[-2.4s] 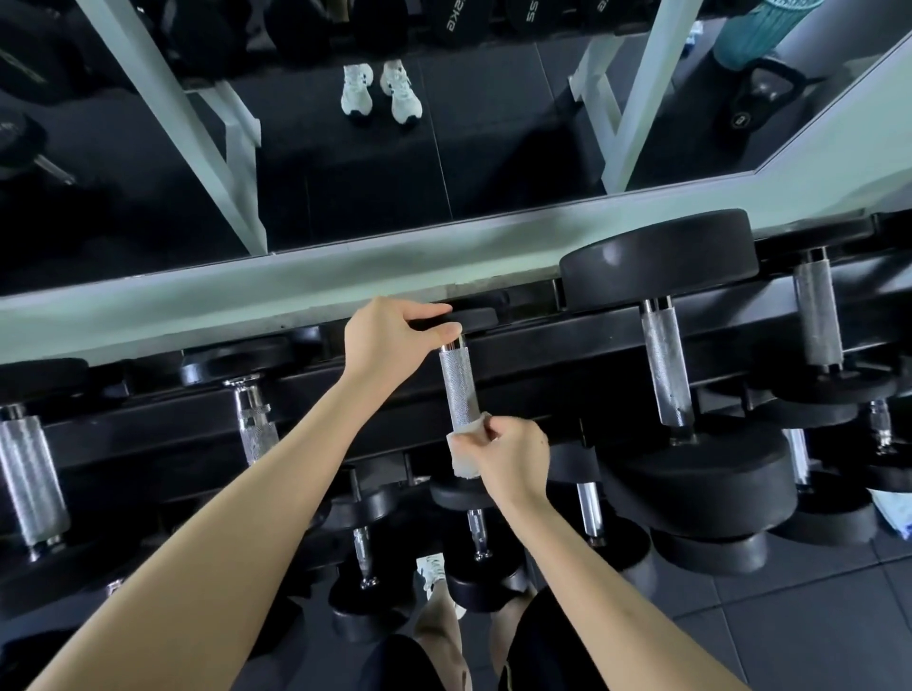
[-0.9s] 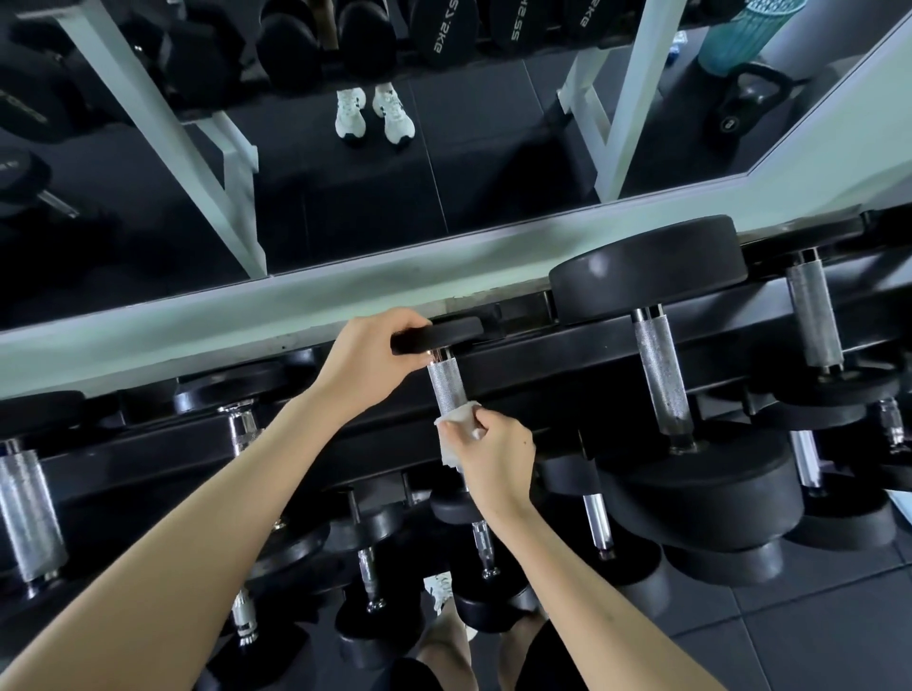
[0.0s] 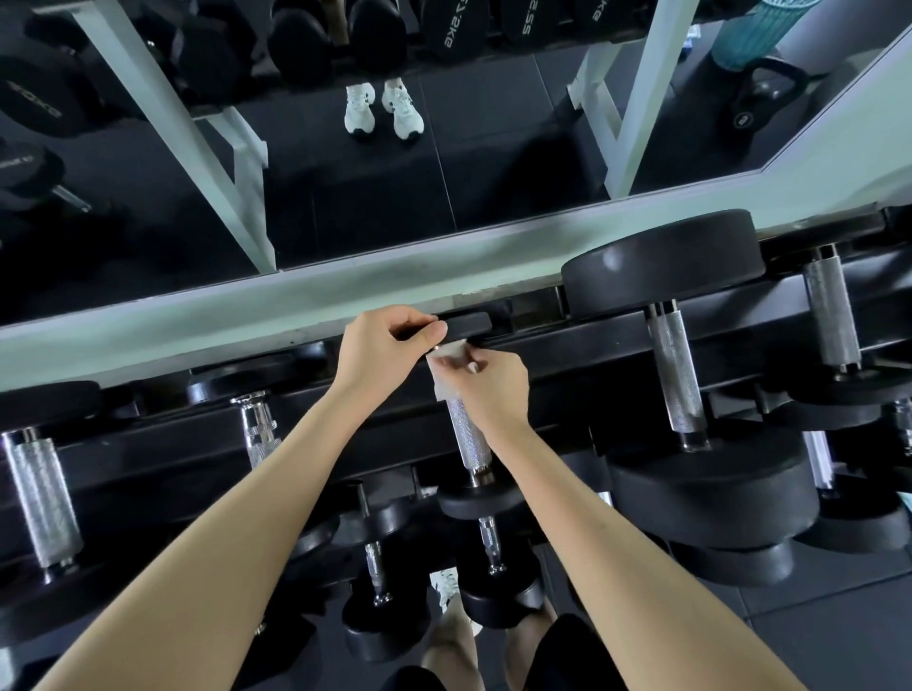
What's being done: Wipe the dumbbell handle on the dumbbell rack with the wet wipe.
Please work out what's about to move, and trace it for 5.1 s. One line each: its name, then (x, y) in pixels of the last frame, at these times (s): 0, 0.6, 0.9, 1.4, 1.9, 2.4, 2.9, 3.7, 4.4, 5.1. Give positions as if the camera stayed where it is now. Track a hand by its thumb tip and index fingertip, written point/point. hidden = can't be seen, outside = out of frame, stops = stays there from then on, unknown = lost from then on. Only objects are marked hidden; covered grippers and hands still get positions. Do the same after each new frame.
white wet wipe: (447, 368) (475, 454) (471, 434) (462, 416) (451, 406) (449, 395) (490, 444) (471, 412) (444, 388) (489, 443)
small thin-plated dumbbell with straight handle: (466, 417) (462, 408) (464, 406) (460, 397) (451, 405) (455, 410) (451, 410) (466, 403) (459, 416) (458, 411)
left hand: (441, 324)/(441, 323) (444, 325)/(445, 318) (472, 337)/(467, 313) (440, 338)/(444, 306) (429, 328)/(432, 318) (434, 325)/(436, 321) (421, 332)/(426, 325) (433, 342)/(436, 305) (434, 339)/(424, 318) (435, 339)/(428, 323)
right hand: (435, 351)/(453, 385) (469, 448)/(490, 458) (447, 424)/(453, 416) (450, 404)/(466, 416) (435, 396)/(438, 405) (430, 392)/(437, 391) (470, 453)/(490, 454) (453, 401)/(466, 412) (422, 380)/(439, 389) (485, 438)/(494, 466)

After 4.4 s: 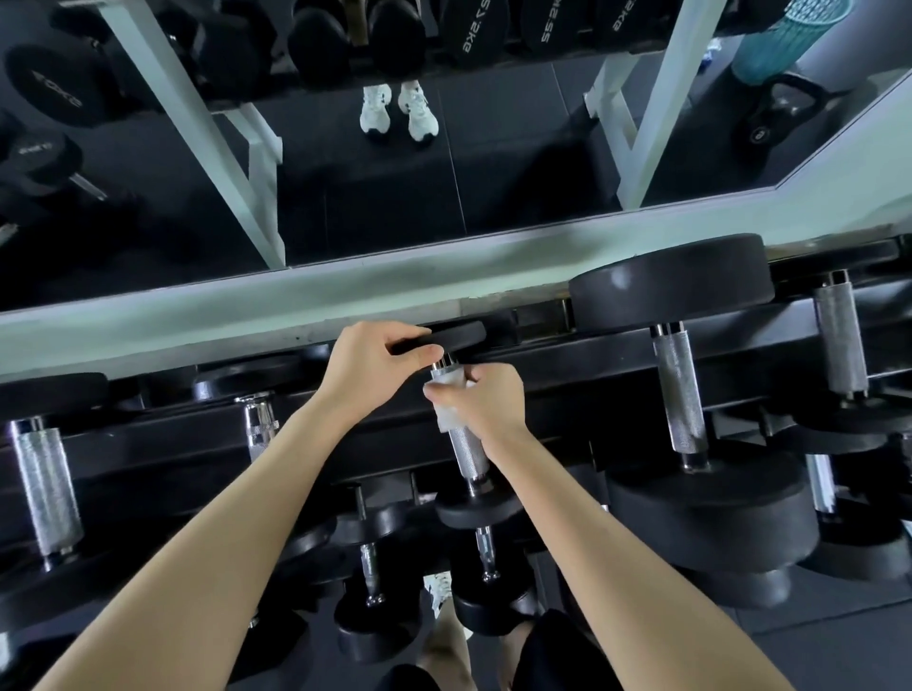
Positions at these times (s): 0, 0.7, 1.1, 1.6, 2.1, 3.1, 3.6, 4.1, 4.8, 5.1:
white wet wipe: (447, 396) (491, 453) (326, 482) (269, 462) (251, 417) (257, 416) (274, 498) (268, 500) (272, 479) (265, 480)
small black dumbbell with contoured chrome handle: (261, 433) (261, 433) (261, 433) (253, 456) (257, 451) (257, 466) (259, 462) (255, 460) (264, 449) (264, 448)
left hand: (440, 348)/(431, 326) (441, 348)/(434, 331) (236, 372)/(244, 348) (214, 386)/(232, 358) (226, 382)/(237, 357) (218, 384)/(226, 359) (219, 385)/(227, 361) (216, 385)/(226, 358) (235, 394)/(251, 351) (221, 404)/(236, 354)
right hand: (426, 387)/(443, 397) (486, 448)/(494, 477) (327, 473)/(338, 510) (269, 453)/(286, 428) (252, 404)/(258, 418) (251, 396)/(261, 401) (268, 499)/(297, 516) (273, 488)/(288, 508) (255, 463)/(260, 463) (257, 461)/(274, 473)

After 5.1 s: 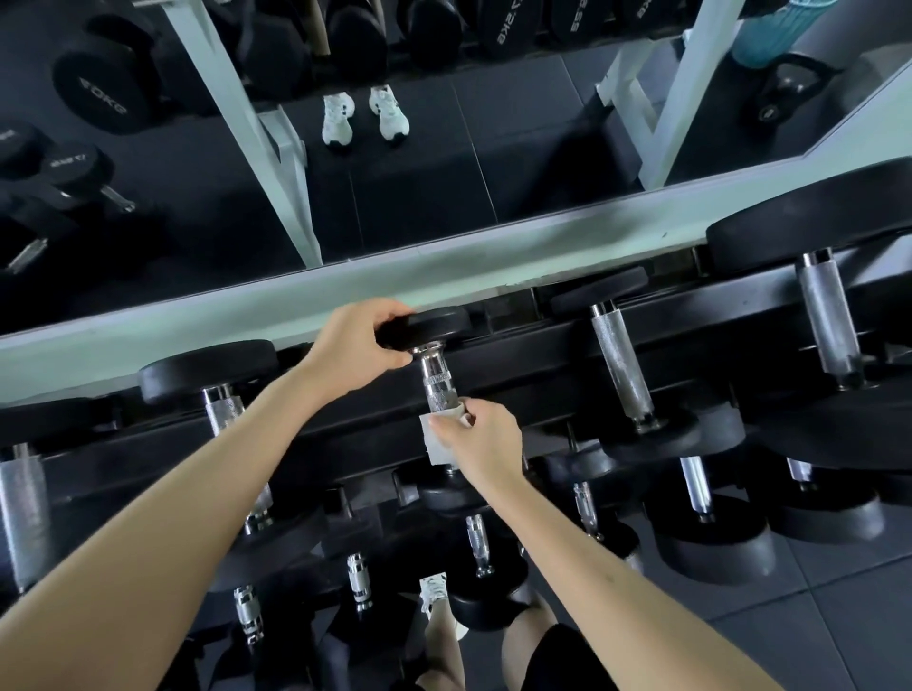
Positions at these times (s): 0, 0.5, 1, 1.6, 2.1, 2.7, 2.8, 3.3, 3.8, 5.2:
white wet wipe: (443, 433) (434, 416) (429, 391) (427, 404) (438, 423) (444, 449) (446, 446) (432, 428) (419, 381) (443, 443)
left hand: (412, 358)/(416, 311) (407, 324)/(408, 321) (405, 324)/(405, 320) (399, 329)/(401, 323) (403, 327)/(404, 326) (442, 338)/(430, 303) (440, 340)/(436, 304) (421, 333)/(405, 319) (407, 318)/(396, 323) (403, 318)/(395, 324)
right hand: (436, 415)/(447, 428) (432, 388)/(442, 379) (425, 393)/(426, 395) (430, 394)/(442, 422) (441, 426)/(466, 448) (424, 445)/(428, 428) (427, 444)/(435, 435) (427, 405)/(447, 426) (437, 343)/(443, 337) (433, 439)/(459, 449)

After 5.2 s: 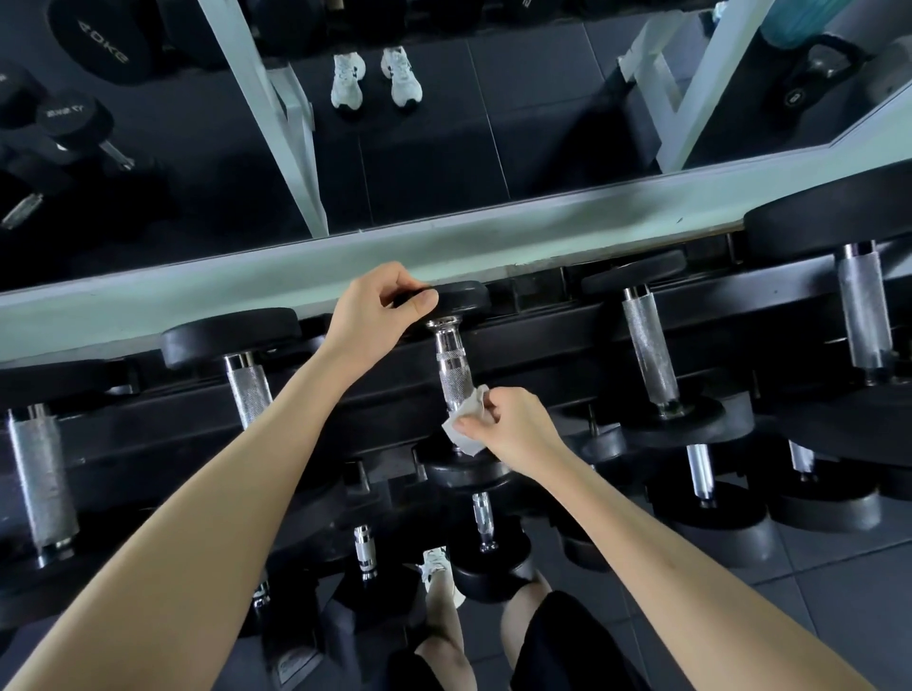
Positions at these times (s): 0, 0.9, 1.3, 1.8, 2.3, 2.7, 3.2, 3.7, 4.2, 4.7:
white wet wipe: (467, 422) (457, 406) (489, 429) (407, 431) (242, 446) (242, 413) (241, 417) (251, 404) (268, 474) (272, 453)
black round dumbbell with knurled handle: (251, 400) (251, 400) (251, 400) (251, 400) (210, 445) (204, 447) (204, 441) (207, 438) (200, 440) (220, 434)
left hand: (434, 293)/(427, 299) (413, 302)/(410, 300) (425, 300)/(425, 299) (248, 298)/(248, 284) (193, 348)/(204, 312) (202, 344)/(214, 309) (204, 344)/(214, 311) (205, 345)/(212, 314) (191, 354)/(196, 319) (242, 345)/(245, 295)
right hand: (457, 418)/(484, 429) (446, 398)/(483, 422) (481, 426)/(515, 444) (413, 413)/(414, 445) (253, 421)/(253, 451) (246, 406)/(254, 440) (248, 409)/(252, 446) (241, 401)/(258, 423) (266, 483)/(292, 485) (250, 445)/(265, 430)

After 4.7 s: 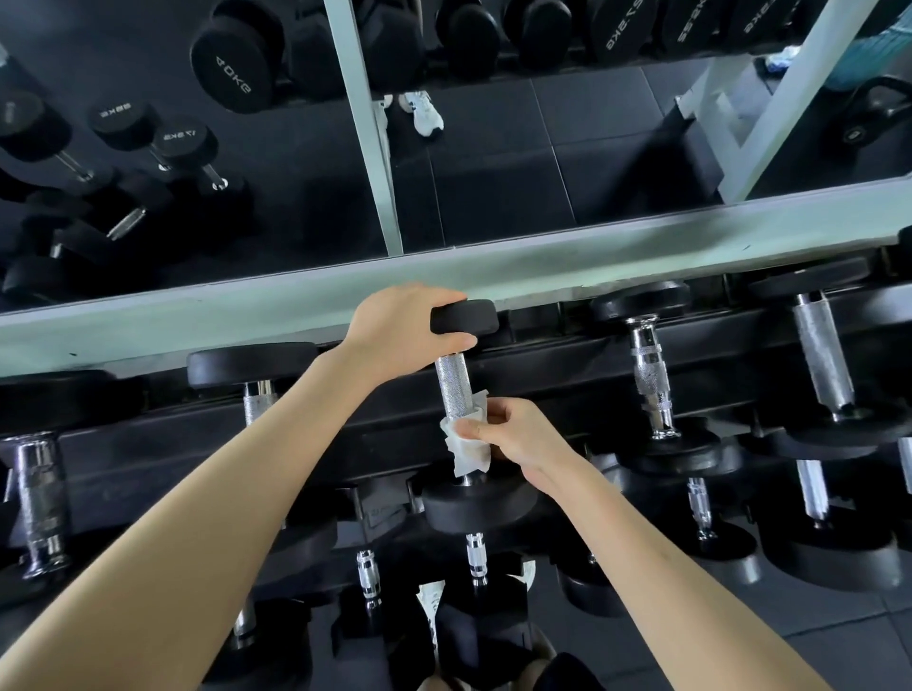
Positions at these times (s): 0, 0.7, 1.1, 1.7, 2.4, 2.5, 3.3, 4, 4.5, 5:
white wet wipe: (467, 437) (465, 440) (473, 410) (455, 394) (449, 383) (444, 379) (458, 421) (473, 460) (444, 380) (469, 450)
left hand: (473, 329)/(465, 286) (436, 345)/(445, 328) (419, 351)/(430, 299) (420, 324)/(418, 305) (426, 323)/(422, 308) (428, 322)/(423, 307) (415, 325)/(417, 312) stops
right hand: (452, 427)/(454, 417) (445, 427)/(471, 440) (454, 413)/(472, 430) (453, 390)/(475, 361) (442, 368)/(474, 354) (441, 356)/(464, 346) (444, 408)/(458, 422) (465, 471)/(489, 461) (430, 369)/(439, 362) (454, 454)/(465, 439)

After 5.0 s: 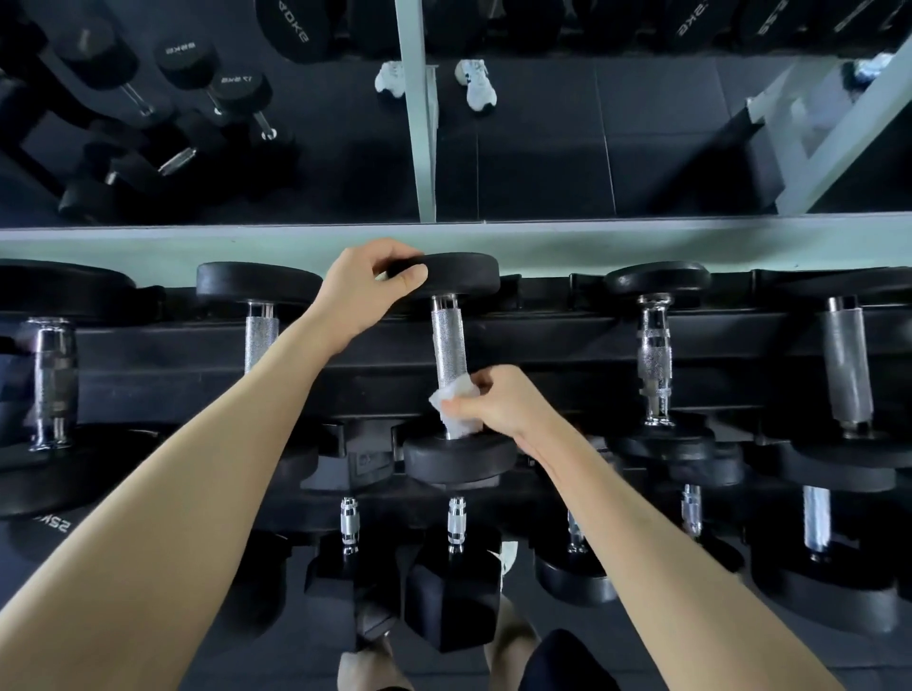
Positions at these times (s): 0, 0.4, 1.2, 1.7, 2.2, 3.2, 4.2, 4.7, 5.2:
white wet wipe: (456, 405) (479, 395) (259, 356) (261, 328) (253, 378) (254, 417) (250, 393) (252, 398) (249, 381)
black round dumbbell with knurled handle: (261, 346) (261, 346) (224, 373) (223, 373) (223, 371) (230, 368) (227, 364) (238, 368) (230, 362)
left hand: (422, 269)/(426, 255) (373, 263)/(384, 244) (218, 284)/(237, 255) (216, 278)/(236, 251) (212, 280)/(230, 251) (208, 281)/(224, 255) (209, 283)/(226, 251) (247, 297)/(263, 277) (195, 305)/(212, 268)
right hand: (440, 405)/(455, 394) (467, 394)/(480, 374) (247, 336)/(266, 343) (245, 312)/(268, 313) (243, 367)/(250, 387) (249, 408)/(256, 428) (236, 386)/(252, 374) (239, 384)/(248, 382) (236, 370)/(248, 390)

